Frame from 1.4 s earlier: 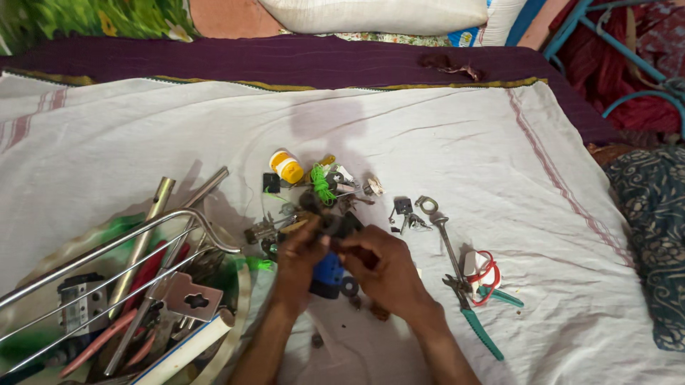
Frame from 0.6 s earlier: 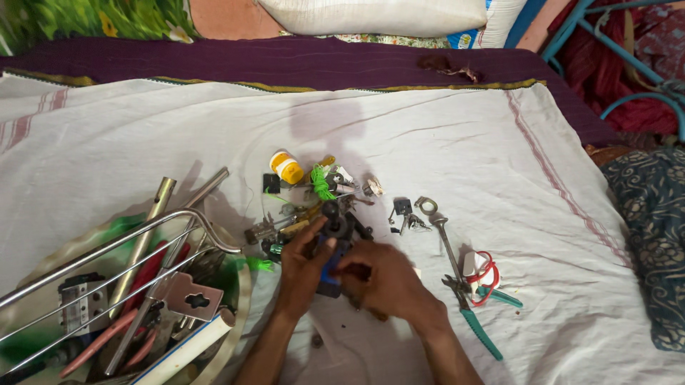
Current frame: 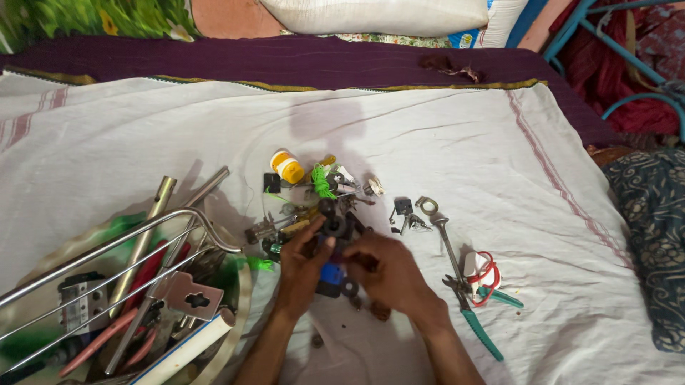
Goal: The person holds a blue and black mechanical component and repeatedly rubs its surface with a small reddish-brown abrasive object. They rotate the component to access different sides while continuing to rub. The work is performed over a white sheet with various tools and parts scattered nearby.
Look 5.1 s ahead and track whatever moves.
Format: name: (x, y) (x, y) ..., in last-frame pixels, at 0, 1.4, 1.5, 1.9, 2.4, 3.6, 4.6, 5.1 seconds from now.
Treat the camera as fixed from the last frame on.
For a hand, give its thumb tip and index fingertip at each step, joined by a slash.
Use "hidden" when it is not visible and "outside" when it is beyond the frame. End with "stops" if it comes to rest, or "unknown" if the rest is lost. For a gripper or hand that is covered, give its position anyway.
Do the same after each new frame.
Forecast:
blue and black lever valve: (332, 262) (327, 260) (331, 262) (330, 262) (337, 266) (345, 268) stops
small reddish-brown abrasive pad: (360, 260) (363, 250) (370, 244) (364, 249) (366, 261) (383, 241) (373, 245) (367, 236)
left hand: (333, 243)/(329, 217) (325, 239)/(324, 211) (329, 239)/(329, 212) (332, 244)/(330, 218) (338, 250)/(335, 225) (347, 253)/(337, 217) stops
right hand: (349, 267)/(345, 255) (347, 256)/(351, 242) (357, 244)/(359, 234) (348, 256)/(350, 245) (355, 262)/(350, 247) (373, 236)/(375, 228) (359, 243)/(358, 229) (361, 247)/(359, 231)

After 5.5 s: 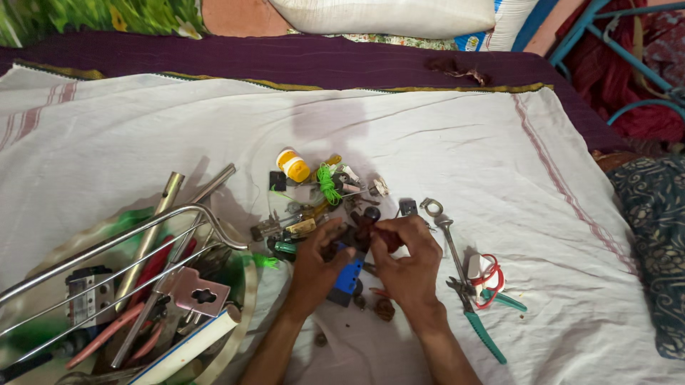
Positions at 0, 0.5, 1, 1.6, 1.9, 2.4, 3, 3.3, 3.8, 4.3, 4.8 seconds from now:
small reddish-brown abrasive pad: (385, 238) (381, 243) (383, 241) (393, 230) (386, 223) (360, 244) (366, 240) (365, 249) (371, 243) (358, 248) (378, 243)
right hand: (377, 234)/(380, 227) (359, 241)/(369, 242) (362, 234)/(372, 241) (382, 223)/(395, 211) (381, 224)/(379, 207) (358, 254)/(360, 236) (354, 246)/(361, 235) (361, 247)/(362, 240) (376, 240)/(372, 224) (363, 255)/(357, 238) (375, 239)/(372, 224)

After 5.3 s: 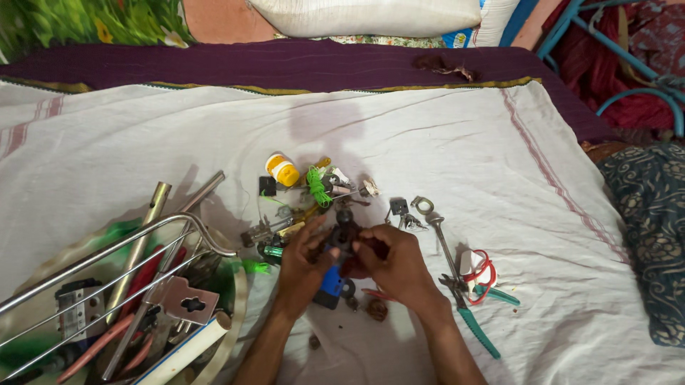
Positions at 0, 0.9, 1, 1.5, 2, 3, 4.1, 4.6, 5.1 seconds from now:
small reddish-brown abrasive pad: (367, 253) (360, 250) (359, 249) (359, 250) (350, 251) (357, 250) stops
right hand: (357, 247)/(356, 240) (357, 262)/(351, 243) (355, 255)/(350, 240) (348, 253)/(349, 240) (341, 253)/(343, 239) (356, 254)/(354, 239) (356, 252)/(353, 240) (352, 251)/(354, 235) (355, 242)/(359, 232)

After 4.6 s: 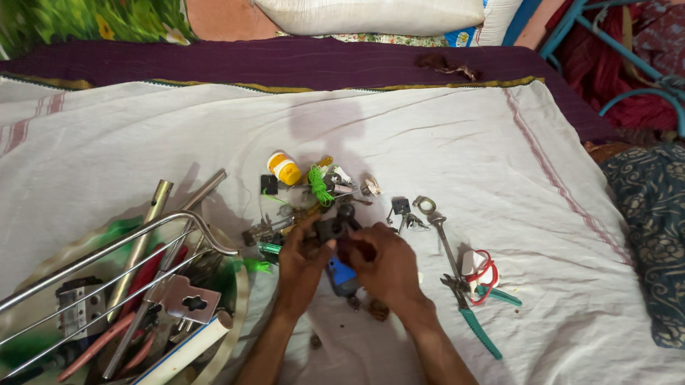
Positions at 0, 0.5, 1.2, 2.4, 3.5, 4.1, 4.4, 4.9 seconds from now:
blue and black lever valve: (338, 261) (341, 262) (339, 260) (335, 254) (326, 266) (327, 266) (328, 266) (352, 242)
small reddish-brown abrasive pad: (358, 250) (361, 248) (358, 250) (353, 271) (352, 275) (351, 277) (354, 265) (373, 248)
left hand: (332, 244)/(321, 216) (335, 246)/(324, 221) (330, 243)/(320, 218) (329, 242)/(317, 213) (313, 240)/(322, 211) (310, 240)/(321, 224) (314, 238)/(320, 226) (351, 251)/(341, 219)
right hand: (353, 250)/(355, 235) (356, 242)/(360, 232) (355, 250)/(356, 238) (348, 279)/(346, 265) (349, 287)/(350, 281) (348, 275)/(335, 264) (327, 268)/(338, 268) (349, 241)/(364, 253)

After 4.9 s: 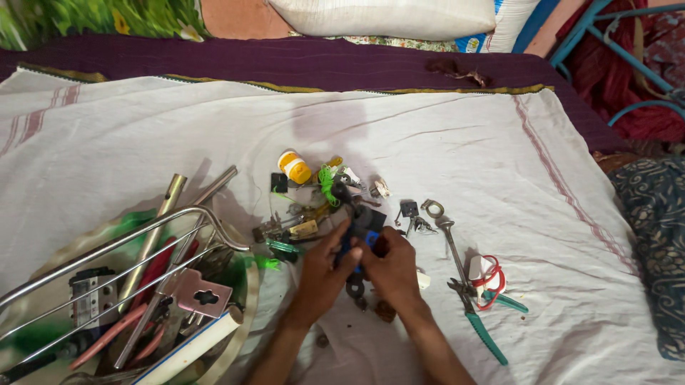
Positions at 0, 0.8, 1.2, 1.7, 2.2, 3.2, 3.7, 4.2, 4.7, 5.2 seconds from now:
blue and black lever valve: (359, 242) (343, 247) (345, 246) (337, 244) (348, 249) (350, 252) (350, 254) (349, 257) (333, 256) (324, 252)
small reddish-brown abrasive pad: (380, 248) (369, 246) (378, 239) (358, 253) (380, 230) (386, 224) (391, 221) (389, 223) (369, 233) (356, 257)
left hand: (358, 250)/(349, 219) (328, 238)/(348, 254) (329, 235)/(350, 248) (321, 234)/(344, 242) (344, 251)/(353, 233) (344, 255)/(353, 238) (343, 253)/(354, 243) (336, 254)/(354, 249) (330, 240)/(342, 240) (306, 230)/(331, 236)
right hand: (356, 240)/(371, 253) (369, 248)/(365, 230) (378, 238)/(377, 224) (342, 256)/(344, 244) (384, 230)/(373, 220) (398, 227)/(387, 212) (403, 222)/(395, 210) (397, 226)/(391, 211) (366, 235)/(368, 218) (354, 268)/(348, 244)

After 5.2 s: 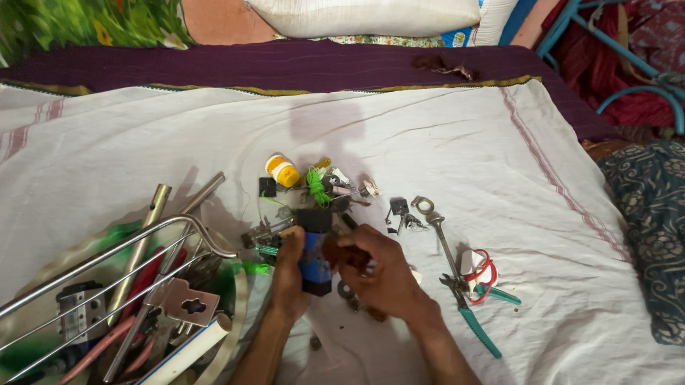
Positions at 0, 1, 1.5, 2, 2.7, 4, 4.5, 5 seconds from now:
blue and black lever valve: (315, 252) (312, 249) (306, 245) (319, 251) (340, 256) (332, 251) stops
small reddish-brown abrasive pad: (346, 256) (372, 244) (360, 232) (376, 234) (382, 236) (362, 244) stops
left hand: (295, 231)/(321, 236) (290, 227)/(324, 237) (283, 230)/(323, 235) (302, 229)/(339, 243) (339, 255)/(347, 237) (322, 253)/(335, 229) stops
right hand: (344, 268)/(338, 243) (367, 254)/(360, 235) (361, 239)/(356, 225) (361, 219)/(355, 218) (358, 223)/(362, 227) (342, 250)/(348, 250) (345, 251)/(342, 240) (343, 246)/(346, 251)

